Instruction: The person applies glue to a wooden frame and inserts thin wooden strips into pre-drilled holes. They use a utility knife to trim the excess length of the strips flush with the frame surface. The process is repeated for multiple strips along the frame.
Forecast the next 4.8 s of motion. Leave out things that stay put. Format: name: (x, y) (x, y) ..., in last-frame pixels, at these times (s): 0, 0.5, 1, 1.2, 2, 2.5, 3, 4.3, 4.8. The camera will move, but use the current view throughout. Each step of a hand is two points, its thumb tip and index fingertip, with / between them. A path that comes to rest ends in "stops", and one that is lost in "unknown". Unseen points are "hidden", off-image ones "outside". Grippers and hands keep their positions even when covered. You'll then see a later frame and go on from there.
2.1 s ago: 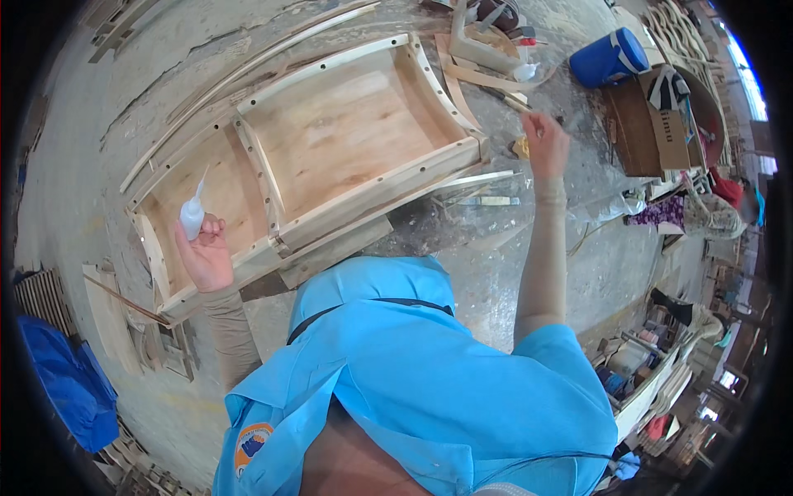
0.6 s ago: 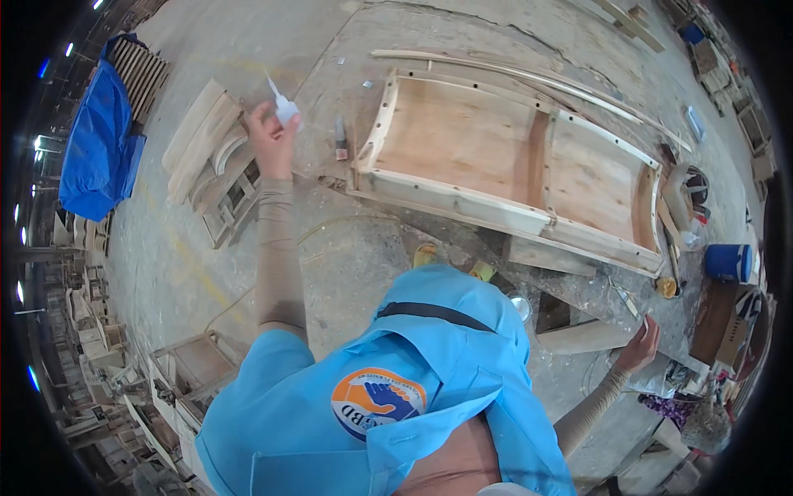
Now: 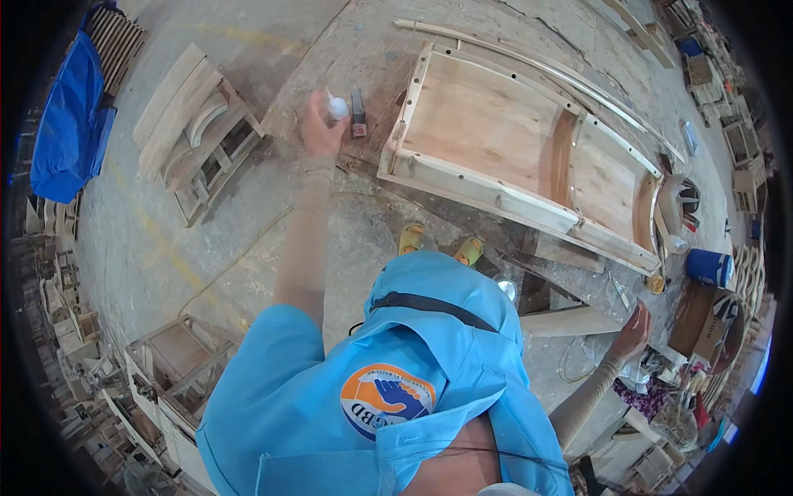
utility knife with dark handle: (358, 114) (358, 114) (358, 114) (358, 114) (358, 114) (358, 114) (363, 124) (362, 166) (359, 168)
left hand: (338, 113)/(323, 100) (399, 144)/(397, 134) (385, 143)/(384, 137) (384, 144)/(379, 140) (368, 171)/(365, 163) (347, 144)/(341, 141) (368, 133)/(360, 118) (359, 185)/(358, 161) (359, 181)/(365, 162)
right hand: (638, 311)/(641, 301) (629, 302)/(628, 294) (631, 290)/(631, 281) (634, 291)/(638, 281) (499, 179)/(490, 156) (474, 176)/(466, 158) (472, 178)/(468, 164) (474, 171)/(469, 161) (434, 139)/(428, 125)

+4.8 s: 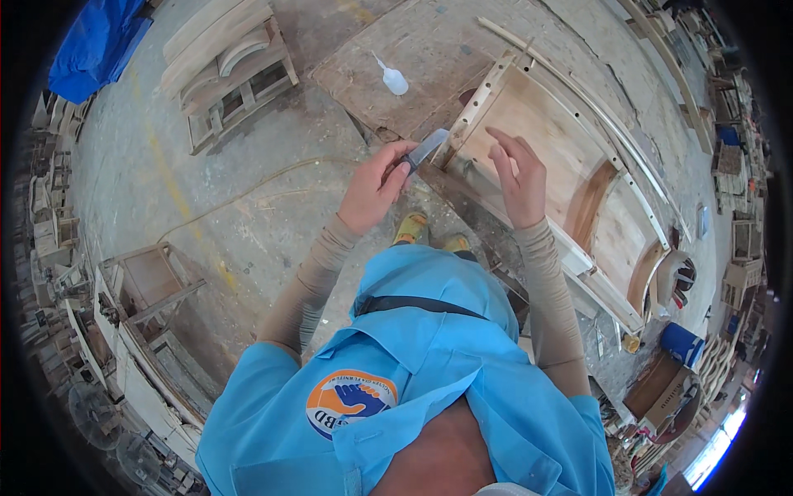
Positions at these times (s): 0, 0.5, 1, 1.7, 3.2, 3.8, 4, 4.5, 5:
utility knife with dark handle: (418, 155) (426, 167) (416, 189) (423, 194) (503, 148) (572, 248) (591, 230) (574, 244) (559, 252)
short thin wooden strip: hidden (469, 99) (456, 122) (461, 126) (569, 159) (561, 204) (554, 243) (556, 260) (564, 265)
left hand: (405, 166)/(416, 148) (406, 181)/(410, 153) (397, 205)/(396, 177) (404, 208)/(403, 179) (478, 165)/(482, 140) (561, 217)/(566, 220) (568, 221)/(572, 224) (545, 250)/(544, 241) (532, 258)/(533, 247)
right hand: (494, 149)/(491, 134) (452, 127)/(449, 123) (455, 143)/(448, 142) (470, 170)/(459, 153) (558, 196)/(549, 186) (530, 261)/(522, 253) (537, 268)/(529, 258) (564, 283)/(564, 263) (579, 282)/(575, 268)

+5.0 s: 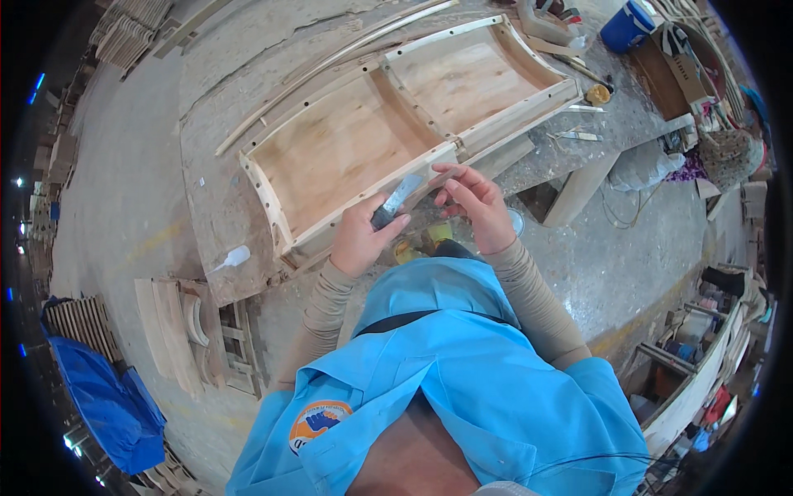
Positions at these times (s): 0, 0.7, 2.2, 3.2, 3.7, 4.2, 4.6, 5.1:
utility knife with dark handle: (393, 203) (432, 130) (565, 90) (558, 78) (559, 77) (558, 72) stops
short thin wooden strip: (424, 190) (490, 161) (550, 70) (557, 68) (558, 67) (554, 59) stops
left hand: (407, 219)/(399, 210) (451, 135)/(459, 132) (572, 95)/(572, 92) (555, 80)/(559, 76) stops
right hand: (450, 178)/(436, 174) (527, 148)/(521, 141) (582, 113)/(577, 110) (566, 120)/(562, 114) (567, 120)/(562, 113) (568, 111)/(564, 105) stops

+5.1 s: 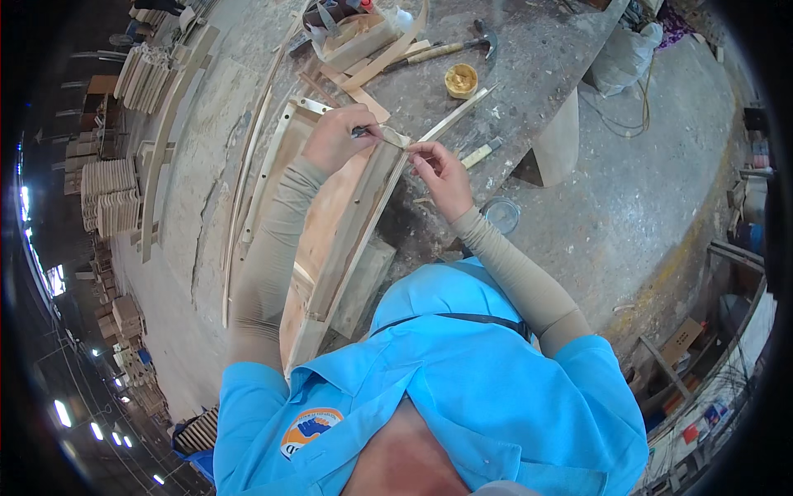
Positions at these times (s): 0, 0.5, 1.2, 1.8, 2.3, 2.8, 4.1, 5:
utility knife with dark handle: (364, 130) (346, 133) (282, 136) (360, 152) (391, 169) (374, 150) (396, 143) (322, 137)
short thin wooden strip: (354, 113) (336, 119) (338, 137) (378, 152) (399, 155) (359, 139) (355, 126) (349, 125)
left hand: (376, 143)/(374, 134) (364, 143)/(364, 134) (304, 125)/(309, 116) (383, 162)/(380, 146) (384, 175)/(387, 157) (369, 156)/(366, 148) (375, 134)/(376, 134) (334, 129)/(336, 125)
right hand: (416, 158)/(410, 151) (411, 152)/(406, 132) (394, 177)/(380, 175) (394, 132)/(386, 129) (415, 147)/(411, 145) (419, 166)/(415, 150) (421, 163)/(417, 148) (407, 149)/(412, 147)

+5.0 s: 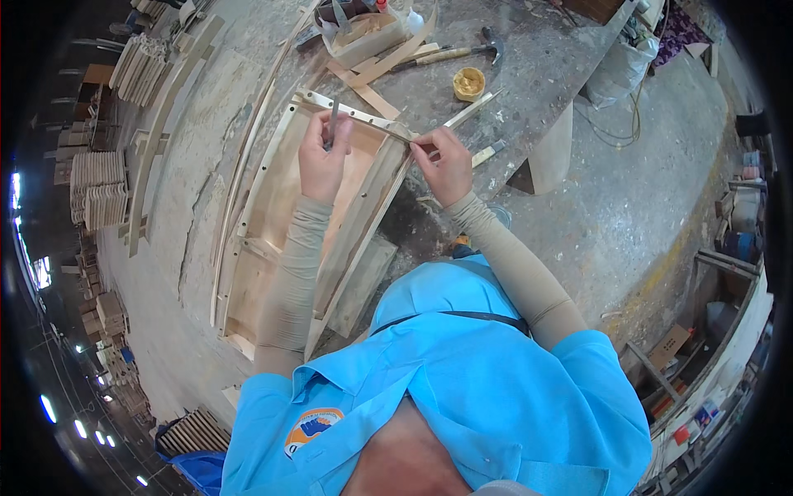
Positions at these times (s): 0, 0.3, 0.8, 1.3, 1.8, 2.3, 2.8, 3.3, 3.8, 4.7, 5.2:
utility knife with dark handle: (332, 128) (344, 125) (349, 115) (355, 115) (357, 116) (360, 115) (359, 114) (362, 115) (361, 111) (313, 207) (308, 210)
short thin wooden strip: (359, 118) (363, 118) (361, 116) (361, 116) (361, 116) (360, 115) (359, 115) (359, 114) (364, 113) (415, 85) (416, 58)
left hand: (346, 120)/(347, 117) (367, 121)/(367, 119) (374, 119)/(374, 121) (377, 121)/(374, 122) (377, 123)/(372, 123) (383, 121)/(378, 123) (381, 120)/(378, 125) (382, 121)/(379, 124) (383, 120)/(378, 120) (309, 215)/(297, 202) (279, 391)/(277, 396)
right hand: (415, 146)/(420, 145) (415, 147)/(421, 143) (413, 152)/(419, 146) (415, 149)/(419, 144) (415, 145)/(418, 142) (419, 143)/(417, 141) (414, 146)/(418, 141) (412, 145)/(418, 138) (412, 142)/(418, 136) (442, 111)/(444, 96) (451, 99)/(457, 91)

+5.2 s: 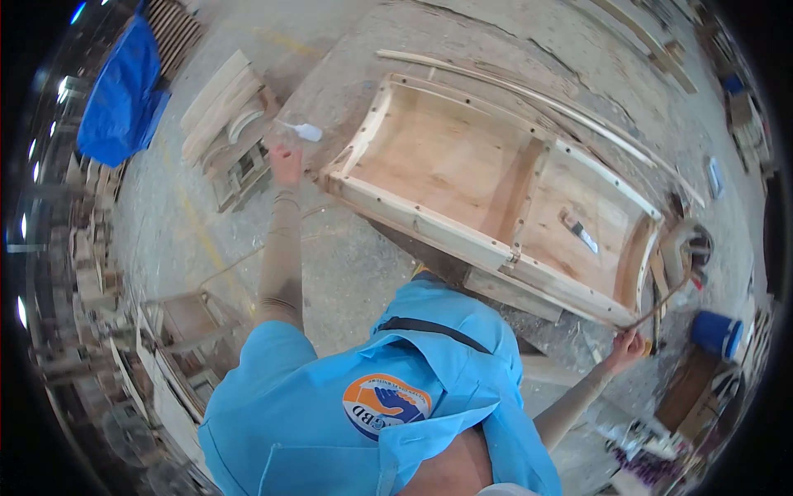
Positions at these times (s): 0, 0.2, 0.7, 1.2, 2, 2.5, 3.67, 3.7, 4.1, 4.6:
white plastic glue bottle: (309, 133) (298, 134) (405, 70) (631, 261) (643, 318) (643, 320) (645, 328) (645, 327) (647, 321) (653, 308)
short thin wooden strip: (662, 301) (647, 289) (650, 296) (640, 297) hidden hidden hidden hidden hidden hidden
left hand: (293, 146)/(284, 142) (303, 133)/(294, 132) (392, 69)/(385, 48) (604, 235)/(605, 222) (616, 293)/(620, 281) (613, 299)/(622, 287) (619, 308)/(635, 300) (619, 307)/(634, 298) (625, 299)/(640, 291) (640, 290)/(644, 277)
right hand: (634, 328)/(636, 328) (630, 331)/(634, 331) (612, 335)/(616, 332) (616, 328)/(622, 330) (604, 331)/(612, 333) (607, 335)/(614, 335) (607, 342)/(611, 338) (607, 342)/(611, 339) (608, 342)/(613, 339) (609, 325)/(618, 327)

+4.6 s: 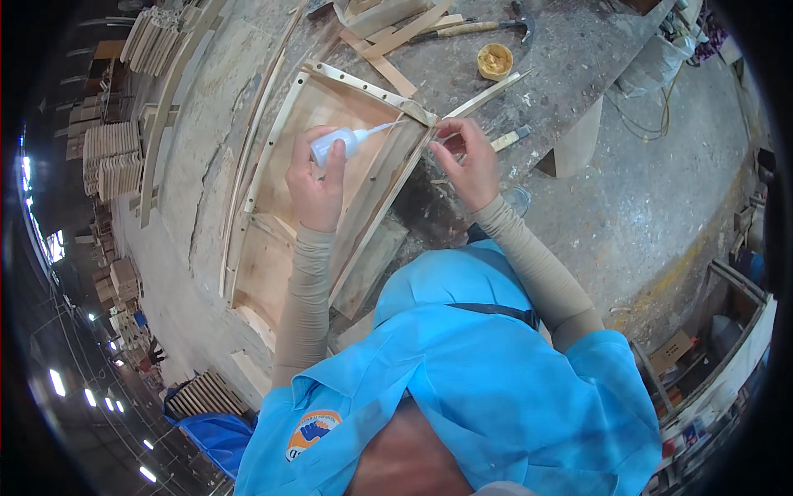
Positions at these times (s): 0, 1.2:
white plastic glue bottle: (335, 145) (376, 93)
left hand: (341, 143)/(331, 132) (390, 94)/(383, 79)

